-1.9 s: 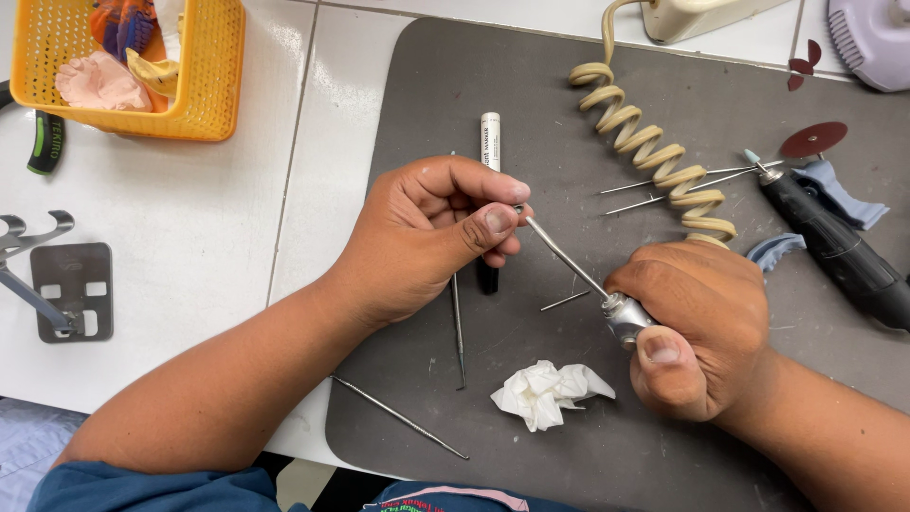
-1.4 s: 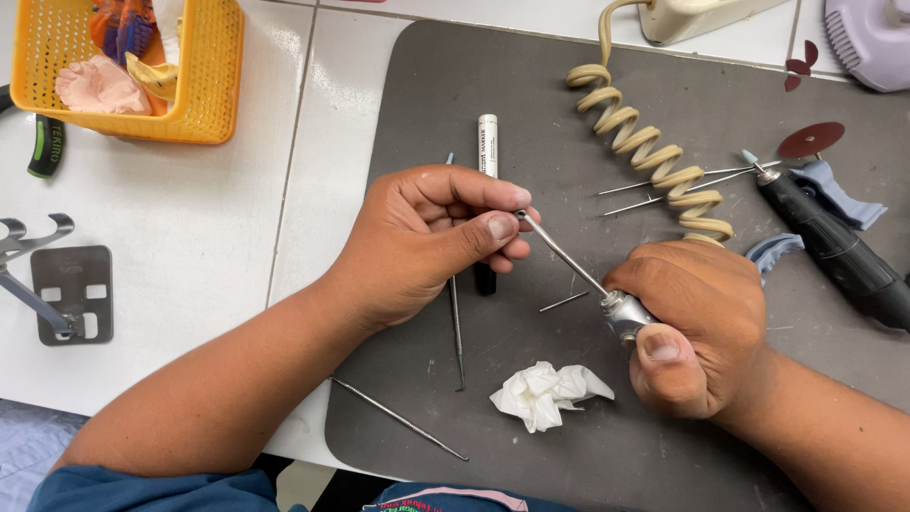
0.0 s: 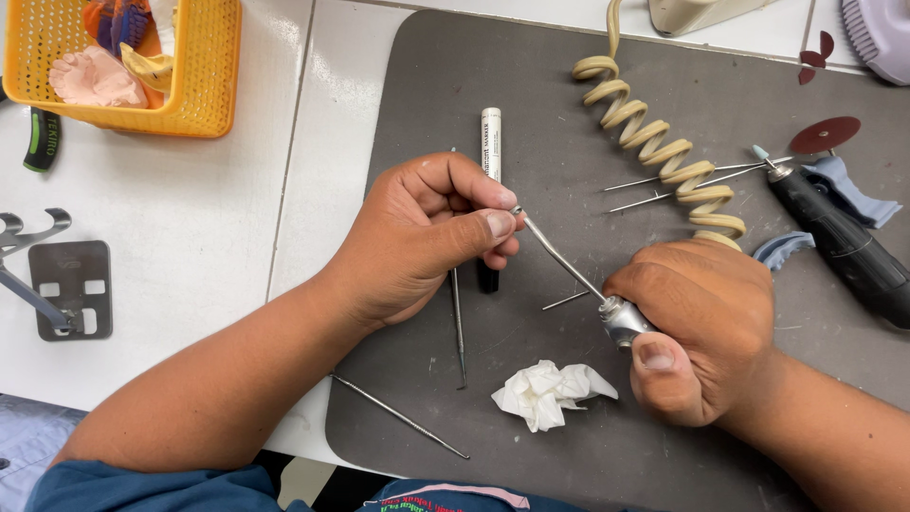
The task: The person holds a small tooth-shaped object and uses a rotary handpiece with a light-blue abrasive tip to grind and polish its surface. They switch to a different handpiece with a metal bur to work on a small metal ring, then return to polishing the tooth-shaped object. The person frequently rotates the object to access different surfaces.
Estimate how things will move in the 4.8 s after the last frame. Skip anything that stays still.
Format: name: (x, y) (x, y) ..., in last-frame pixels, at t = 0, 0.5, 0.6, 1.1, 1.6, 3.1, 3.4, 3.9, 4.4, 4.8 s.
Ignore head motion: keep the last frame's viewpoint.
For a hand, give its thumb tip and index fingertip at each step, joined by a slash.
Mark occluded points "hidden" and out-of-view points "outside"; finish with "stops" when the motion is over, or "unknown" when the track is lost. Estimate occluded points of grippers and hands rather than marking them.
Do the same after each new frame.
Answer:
small tooth-shaped dental crown: (516, 210) (517, 210) (517, 210) (513, 214) (510, 212) (513, 222) (510, 213) (497, 207) (502, 200) (504, 203)
metal air syringe with coiled hose: (624, 320) (604, 317) (602, 317) (617, 316) (627, 319) (624, 316) (622, 343) (898, 361) (899, 351) (828, 348)
left hand: (501, 218)/(503, 209) (503, 217)/(507, 206) (504, 217)/(508, 206) (502, 215)/(499, 211) (516, 227)/(509, 175) (522, 233)/(521, 208) (517, 220)/(511, 195) (507, 210)/(493, 186) (510, 210)/(496, 186) (511, 215)/(500, 187)
right hand: (632, 327)/(616, 299) (601, 322)/(609, 295) (601, 323)/(609, 296) (626, 328)/(613, 299) (633, 328)/(619, 302) (633, 326)/(619, 307) (634, 349)/(617, 332) outside/(833, 401) outside/(830, 389) (901, 347)/(776, 381)

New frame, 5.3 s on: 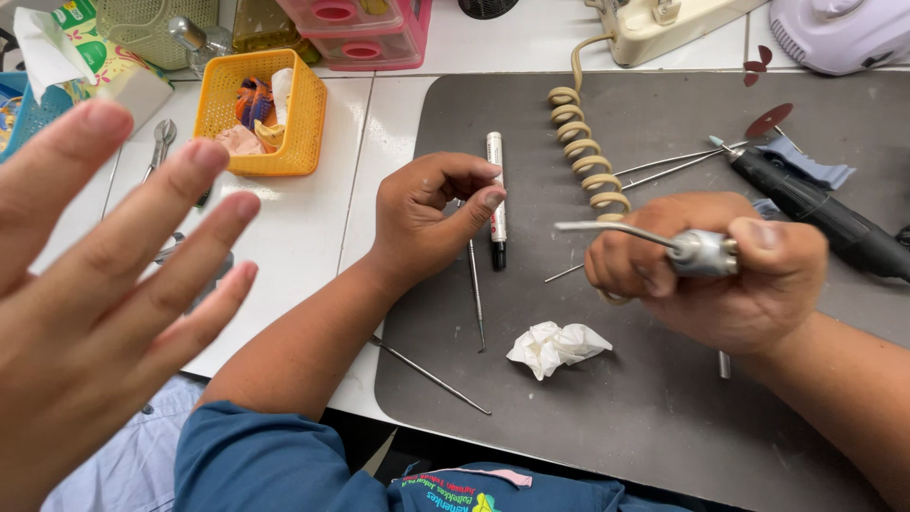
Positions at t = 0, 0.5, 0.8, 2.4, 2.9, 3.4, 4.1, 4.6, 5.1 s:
small tooth-shaped dental crown: hidden hidden hidden (641, 276) hidden hidden (583, 202) (599, 229) (604, 234)
metal air syringe with coiled hose: (702, 255) (595, 241) (599, 220) (712, 195) (659, 221) (695, 258) (738, 272) (762, 271) (757, 289)
left hand: (497, 194)/(493, 175) (483, 155)/(476, 140) (499, 162)/(496, 129) (449, 196)/(441, 182) (536, 286)/(534, 266) (605, 221)/(626, 217) (572, 211)/(583, 203) (594, 231)/(599, 230) (602, 237)/(602, 231)
right hand: (748, 229)/(677, 291) (619, 255)/(595, 261) (604, 244)/(589, 251) (628, 270)/(671, 224) (649, 237)/(630, 227) (635, 226)/(645, 216) (729, 248)/(721, 248) (731, 223)/(743, 261) (755, 246)/(738, 257)

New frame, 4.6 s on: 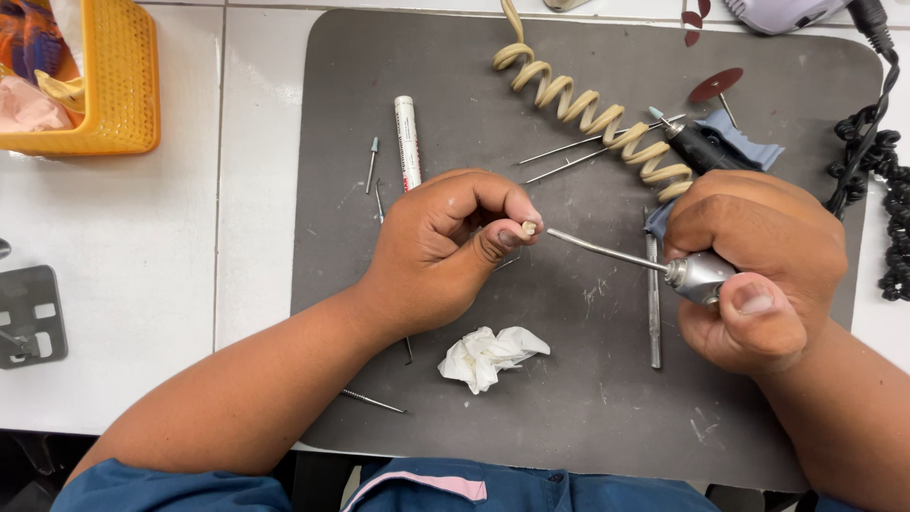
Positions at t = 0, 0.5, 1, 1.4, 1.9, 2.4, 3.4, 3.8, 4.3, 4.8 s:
small tooth-shaped dental crown: (529, 228) (535, 233) (535, 235) (537, 236) (540, 238) (538, 228) hidden hidden hidden (545, 248)
metal air syringe with coiled hose: (700, 276) (690, 289) (697, 285) (695, 285) (689, 283) (674, 271) (432, 109) stops
black rotary handpiece with light-blue tip: (714, 152) (714, 152) (714, 152) (714, 152) (714, 152) (714, 152) (717, 152) (719, 152) (817, 128) (873, 101)
left hand: (524, 231)/(528, 224) (533, 237)/(531, 226) (532, 238)/(531, 226) (534, 241)/(535, 227) (534, 242)/(534, 230) (531, 235)/(529, 222) (509, 236)/(494, 222) (509, 222)/(515, 197) (517, 238)/(522, 220) (530, 252)/(537, 231)
right hand: (677, 231)/(701, 299) (708, 271)/(677, 260) (723, 275)/(682, 258) (726, 271)/(687, 264) (714, 275)/(678, 252) (707, 278)/(675, 249) (682, 179)/(702, 163) (742, 204)/(769, 162) (814, 176)/(839, 146) (839, 114)/(867, 135)

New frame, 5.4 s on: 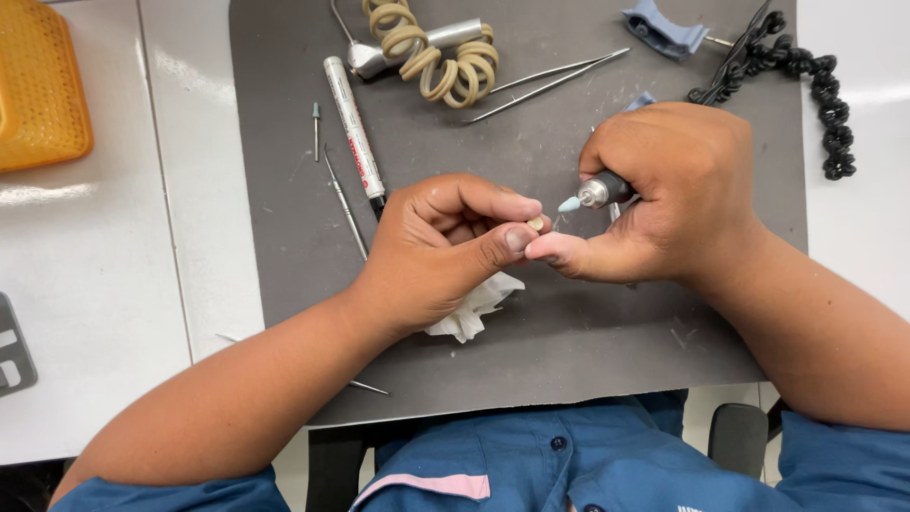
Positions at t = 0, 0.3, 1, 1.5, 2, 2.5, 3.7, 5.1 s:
small tooth-shaped dental crown: (536, 223) (544, 236) (527, 231) (529, 234) (530, 234) (527, 227) (540, 221) (540, 258)
black rotary handpiece with light-blue tip: (617, 185) (602, 193) (588, 196) (584, 200) (583, 203) (601, 200) (613, 243) (604, 228)
left hand: (517, 233)/(523, 215) (522, 248)/(528, 231) (510, 236)/(507, 227) (513, 237)/(507, 230) (510, 234)/(505, 228) (508, 232)/(513, 218) (532, 237)/(538, 219) (536, 269)/(518, 256)
right hand: (526, 243)/(609, 179) (530, 261)/(608, 194) (515, 260)/(599, 202) (512, 262)/(597, 206) (510, 258)/(599, 209) (527, 258)/(609, 203) (550, 227)/(560, 211) (533, 290)/(621, 226)

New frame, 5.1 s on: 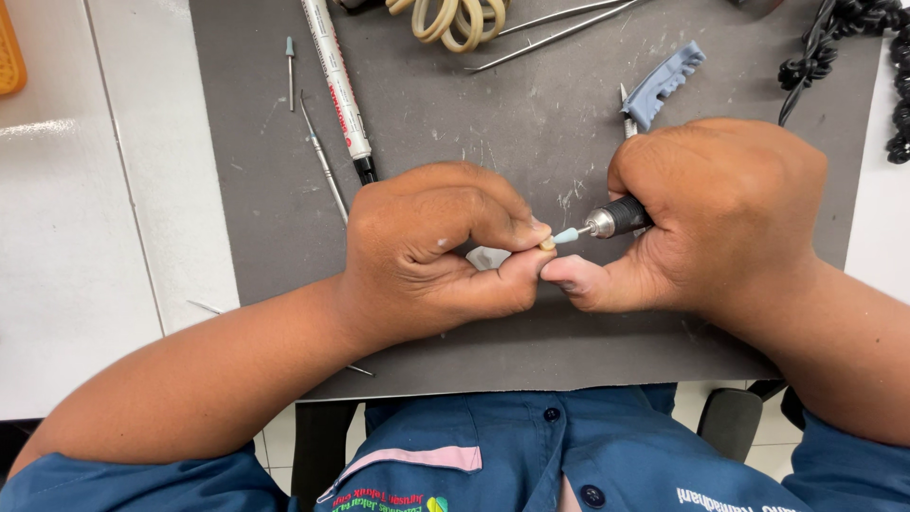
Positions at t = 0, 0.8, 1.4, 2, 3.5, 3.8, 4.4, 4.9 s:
small tooth-shaped dental crown: (547, 243) (547, 247) (549, 252) (550, 255) (556, 261) (555, 271) stops
black rotary handpiece with light-blue tip: (628, 215) (622, 218) (620, 222) (619, 225) (636, 235) (637, 236) (624, 239) (620, 241)
left hand: (541, 255)/(522, 240) (541, 260)/(519, 243) (538, 266)/(511, 252) (540, 266)/(508, 255) (551, 272)/(519, 262) (555, 276)/(526, 271) (552, 272)/(519, 269) (551, 268)/(523, 268)
right hand: (536, 277)/(645, 207) (532, 277)/(639, 208) (532, 279)/(647, 211) (530, 280)/(648, 216) (540, 293)/(674, 228) (540, 297)/(672, 227) (535, 301)/(673, 236) (535, 304)/(667, 235)

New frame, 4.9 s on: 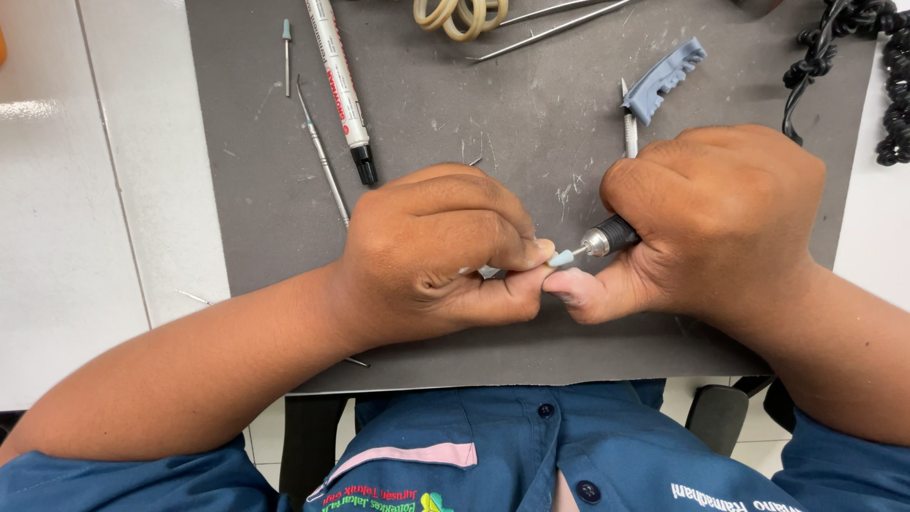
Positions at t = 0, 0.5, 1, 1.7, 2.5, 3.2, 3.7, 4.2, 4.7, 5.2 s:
small tooth-shaped dental crown: (549, 262) (549, 262) (554, 262) (550, 265) (553, 267) (553, 270) (552, 269) (554, 282) stops
black rotary handpiece with light-blue tip: (617, 233) (617, 233) (630, 233) (623, 236) (630, 235) (625, 239) (623, 242) (632, 248) (627, 249) (623, 251)
left hand: (548, 260)/(521, 260) (544, 263)/(514, 260) (547, 269)/(518, 261) (547, 265)/(514, 265) (549, 270)/(518, 267) (548, 272)/(518, 271) (544, 274)/(515, 272) (553, 292)/(522, 282) (549, 298)/(524, 286) (551, 301)/(524, 289)
right hand: (532, 296)/(664, 228) (531, 297)/(667, 233) (534, 293)/(674, 227) (531, 297)/(680, 238) (535, 294)/(682, 233) (534, 301)/(684, 239) (533, 306)/(682, 243) (543, 307)/(685, 238) (548, 305)/(685, 238) (547, 311)/(676, 243)

